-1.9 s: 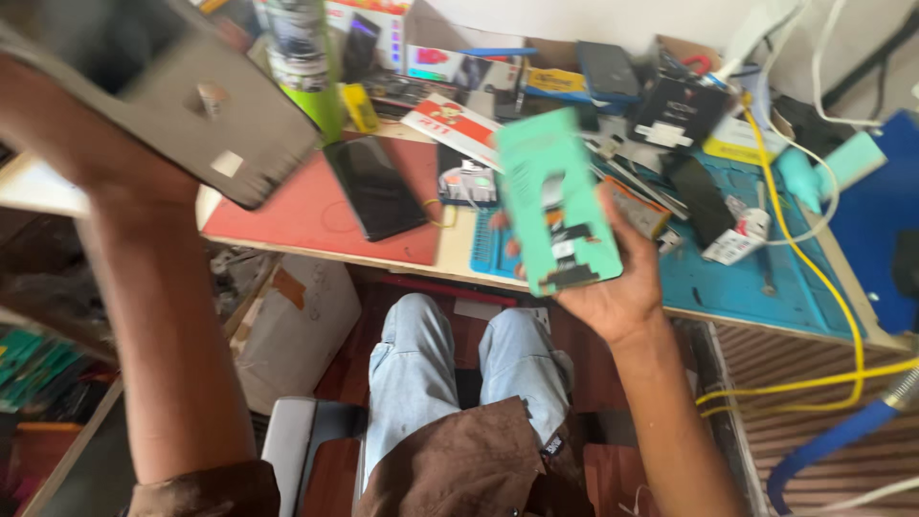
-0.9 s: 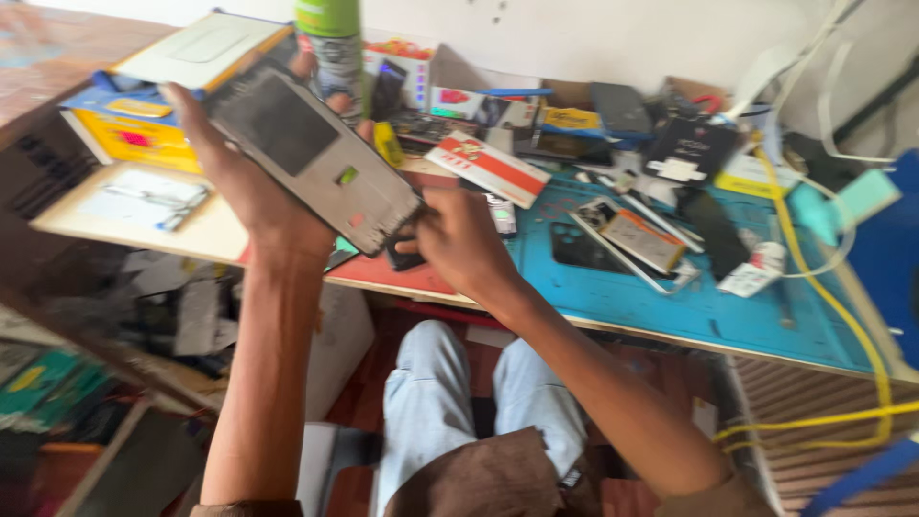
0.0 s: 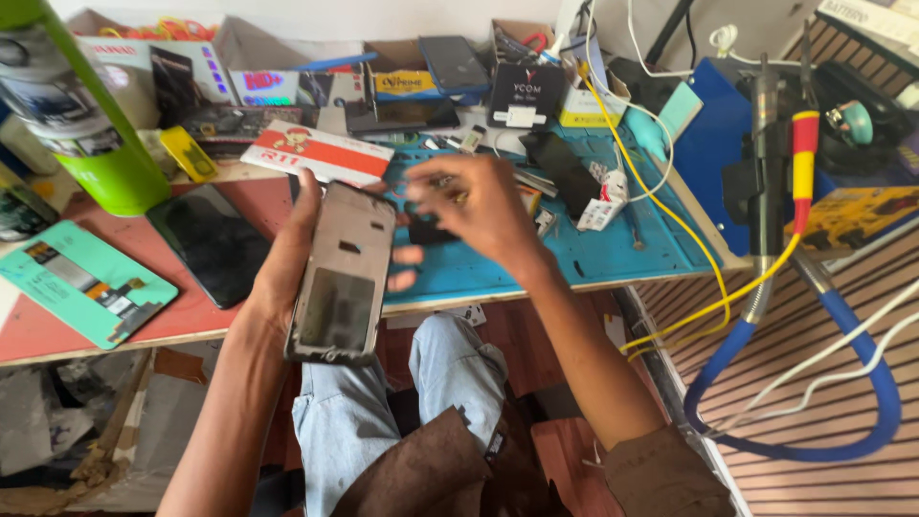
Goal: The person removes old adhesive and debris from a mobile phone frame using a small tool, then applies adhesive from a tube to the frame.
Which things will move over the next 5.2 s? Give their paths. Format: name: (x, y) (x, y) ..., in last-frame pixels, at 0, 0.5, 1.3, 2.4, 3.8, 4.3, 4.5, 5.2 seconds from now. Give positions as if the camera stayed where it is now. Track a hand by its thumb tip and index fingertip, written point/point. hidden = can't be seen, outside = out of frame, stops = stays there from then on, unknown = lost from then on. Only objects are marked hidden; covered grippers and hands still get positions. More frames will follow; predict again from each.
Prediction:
grey phone frame with black rim: (343, 273) (357, 261) (380, 268) (441, 248) (451, 231) (458, 226) (447, 232) (444, 229)
thin metal scraping tool: hidden hidden hidden hidden (458, 237) (438, 238) (418, 218) (417, 223)
left hand: (303, 172)/(386, 192) (286, 174)/(369, 174) (287, 185)/(355, 180) (390, 274)/(390, 199) (412, 281)/(397, 201) (414, 280)/(399, 218) (412, 285)/(394, 220) (413, 284)/(401, 198)
right hand: (415, 195)/(412, 181) (625, 153)/(623, 148) (610, 147)/(613, 139) (463, 177)/(449, 155) (418, 219)/(413, 211) (405, 218)/(391, 195) (393, 212)/(384, 201) (397, 194)/(390, 191)

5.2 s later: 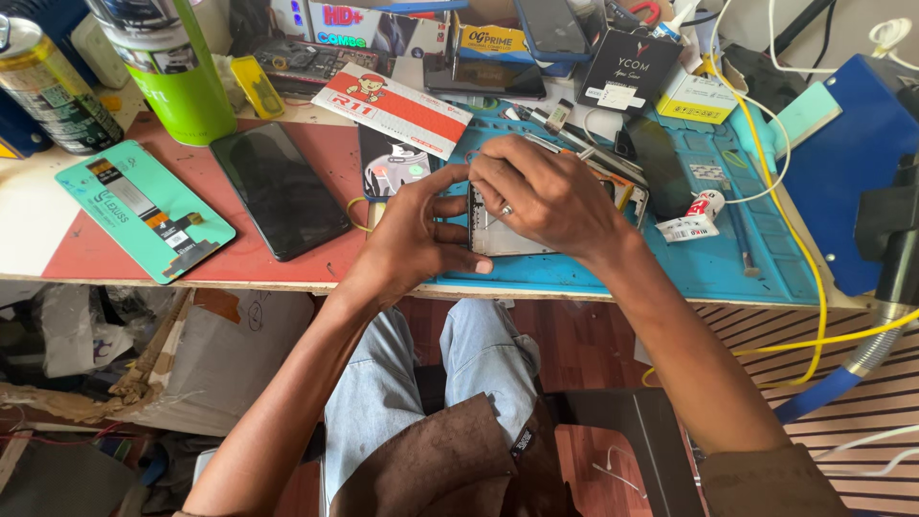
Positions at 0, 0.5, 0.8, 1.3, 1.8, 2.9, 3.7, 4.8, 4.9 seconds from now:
thin metal scraping tool: (505, 210) (505, 201) (511, 194) (519, 190) (534, 193) (576, 158) (534, 223) (516, 232) (515, 234)
left hand: (488, 276)/(488, 178) (489, 279)/(491, 181) (489, 279)/(489, 178) (489, 279)/(492, 175) (491, 274)/(489, 170) (490, 271)/(495, 174) (494, 277)/(493, 180) (467, 200)/(461, 203) (466, 201)/(460, 202)
right hand: (488, 174)/(483, 170) (488, 183)/(492, 172) (483, 180)/(494, 168) (493, 182)/(502, 169) (495, 181)/(504, 174) (549, 130)/(554, 148) (502, 198)/(499, 183) (480, 214)/(478, 198) (482, 215)/(478, 200)

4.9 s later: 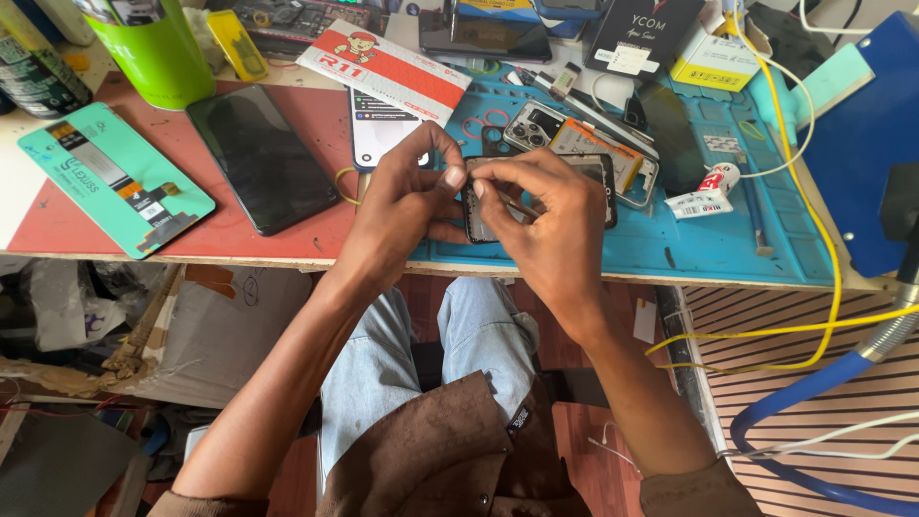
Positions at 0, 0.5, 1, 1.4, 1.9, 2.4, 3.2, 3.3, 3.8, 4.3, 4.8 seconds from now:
grey phone frame with black rim: (540, 197) (540, 199) (542, 195) (546, 192) (546, 194) (550, 194) (555, 194) (555, 199) (555, 195) (550, 198) (559, 196)
thin metal scraping tool: (518, 205) (523, 209) (534, 202) (536, 198) (530, 202) (534, 200) (539, 214) (538, 202) (530, 205) (540, 210) (535, 198)
left hand: (465, 169)/(458, 170) (472, 173)/(458, 174) (478, 183)/(454, 146) (491, 242)/(501, 147) (484, 250)/(500, 143) (484, 248)/(496, 145) (481, 246)/(498, 141) stops
right hand: (482, 185)/(477, 167) (483, 185)/(481, 168) (495, 178)/(490, 159) (497, 170)/(497, 151) (496, 179)/(491, 160) (501, 175)/(498, 152) (506, 196)/(499, 182) (508, 182)/(501, 162) (498, 177)/(493, 160) (507, 185)/(504, 168) (504, 171)/(502, 154)

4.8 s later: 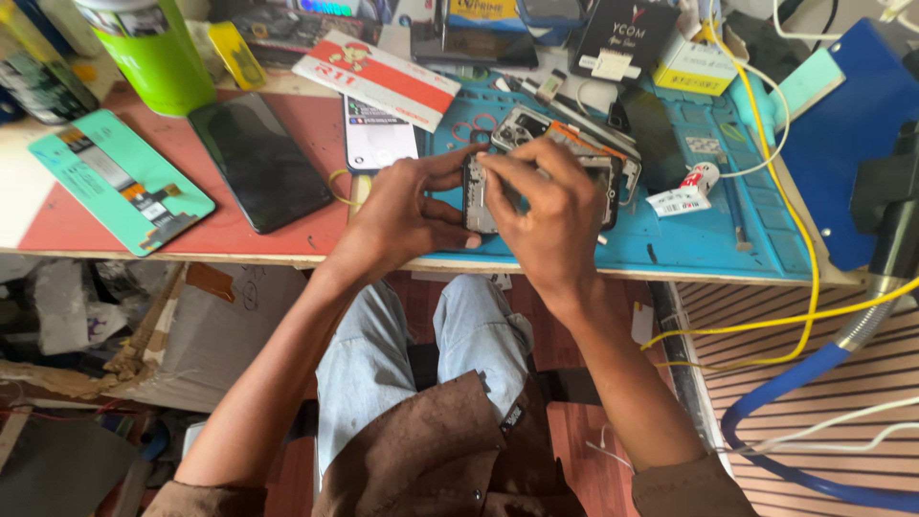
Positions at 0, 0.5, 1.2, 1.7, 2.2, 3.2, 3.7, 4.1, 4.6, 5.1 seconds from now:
thin metal scraping tool: (517, 195) (513, 232) (518, 196) (506, 206) (521, 204) (513, 242) (516, 197) (505, 207) (526, 222) (508, 203)
right hand: (488, 171)/(485, 154) (486, 210)/(475, 204) (485, 171)/(483, 156) (480, 185)/(468, 169) (490, 182)/(483, 168) (483, 239)/(473, 229) (486, 171)/(481, 155) (477, 186)/(467, 172) (497, 198)/(490, 186) (481, 175)/(476, 161)

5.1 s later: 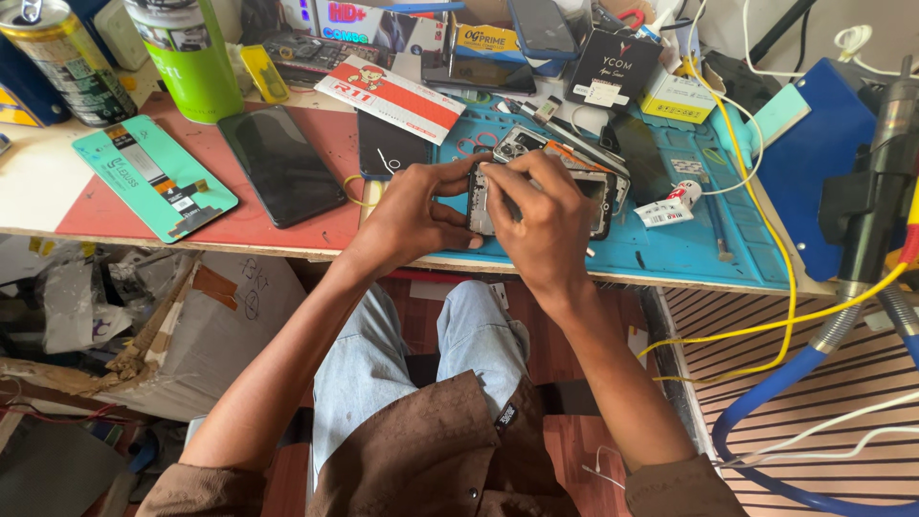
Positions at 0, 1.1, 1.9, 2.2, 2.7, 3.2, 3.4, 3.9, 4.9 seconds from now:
thin metal scraping tool: (514, 204) (520, 200) (522, 243) (525, 199) (513, 211) (535, 220) (528, 202) (521, 198) (530, 206)
right hand: (489, 178)/(486, 165) (494, 177)/(491, 161) (496, 228)/(485, 221) (498, 176)/(493, 161) (489, 192)/(481, 177) (507, 192)/(504, 179) (499, 176)/(496, 159) (498, 176)/(495, 163) (498, 182)/(494, 167)

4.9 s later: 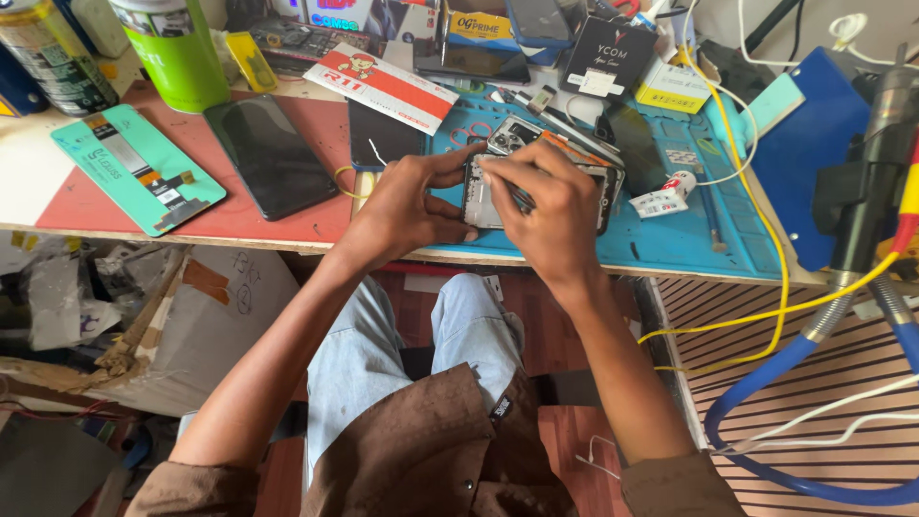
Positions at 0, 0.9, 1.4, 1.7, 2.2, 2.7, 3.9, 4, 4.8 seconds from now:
grey phone frame with black rim: (537, 194) (535, 195) (535, 196) (538, 195) (536, 196) (538, 199) (533, 204) (533, 204) (523, 178)
thin metal scraping tool: (521, 198) (500, 236) (513, 232) (510, 225) (503, 243) (526, 239) (496, 235) (506, 225) (571, 178)
left hand: (468, 239)/(478, 138) (463, 233)/(479, 138) (462, 237)/(477, 134) (466, 239)/(482, 131) (460, 234)/(483, 132) (462, 239)/(483, 135) (452, 224)/(483, 150) (453, 224)/(483, 150) (463, 192)/(477, 111)
right hand: (489, 174)/(485, 159) (474, 228)/(465, 218) (481, 217)/(474, 209) (485, 209)/(476, 195) (477, 230)/(466, 220) (493, 216)/(481, 212) (469, 221)/(478, 223) (475, 212)/(485, 215) (533, 165)/(547, 147)

